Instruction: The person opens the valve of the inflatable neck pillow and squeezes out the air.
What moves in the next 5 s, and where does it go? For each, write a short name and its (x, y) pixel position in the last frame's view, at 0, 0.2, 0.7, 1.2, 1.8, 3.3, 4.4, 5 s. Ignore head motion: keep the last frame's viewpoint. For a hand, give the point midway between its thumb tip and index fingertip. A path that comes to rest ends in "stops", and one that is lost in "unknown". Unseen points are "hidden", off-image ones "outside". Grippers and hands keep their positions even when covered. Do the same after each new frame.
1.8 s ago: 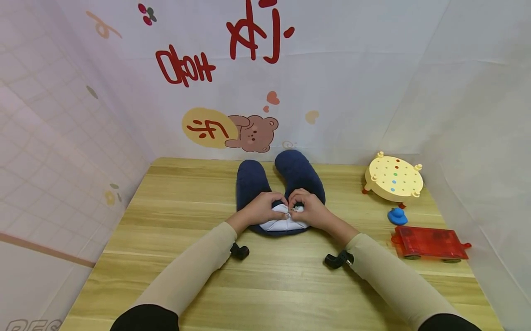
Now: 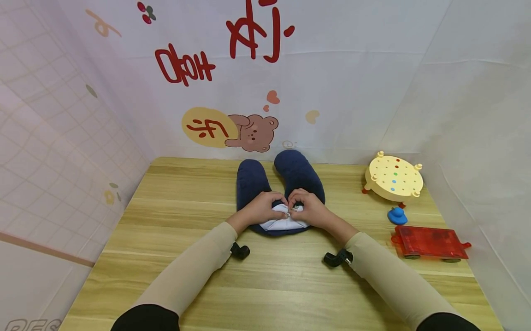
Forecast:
left hand: (288, 213) (288, 213) (288, 213) (288, 213) (288, 213) (272, 191) (274, 207) (273, 207)

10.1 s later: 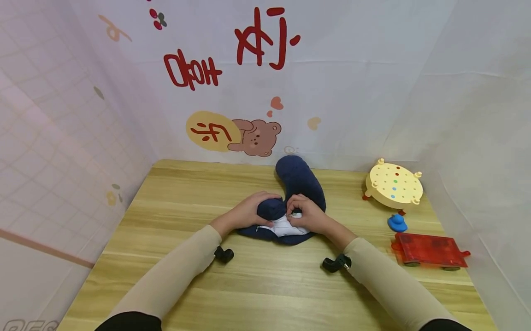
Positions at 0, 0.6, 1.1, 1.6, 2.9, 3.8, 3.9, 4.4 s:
left hand: (278, 213) (278, 215) (277, 217) (277, 217) (281, 215) (287, 221) stops

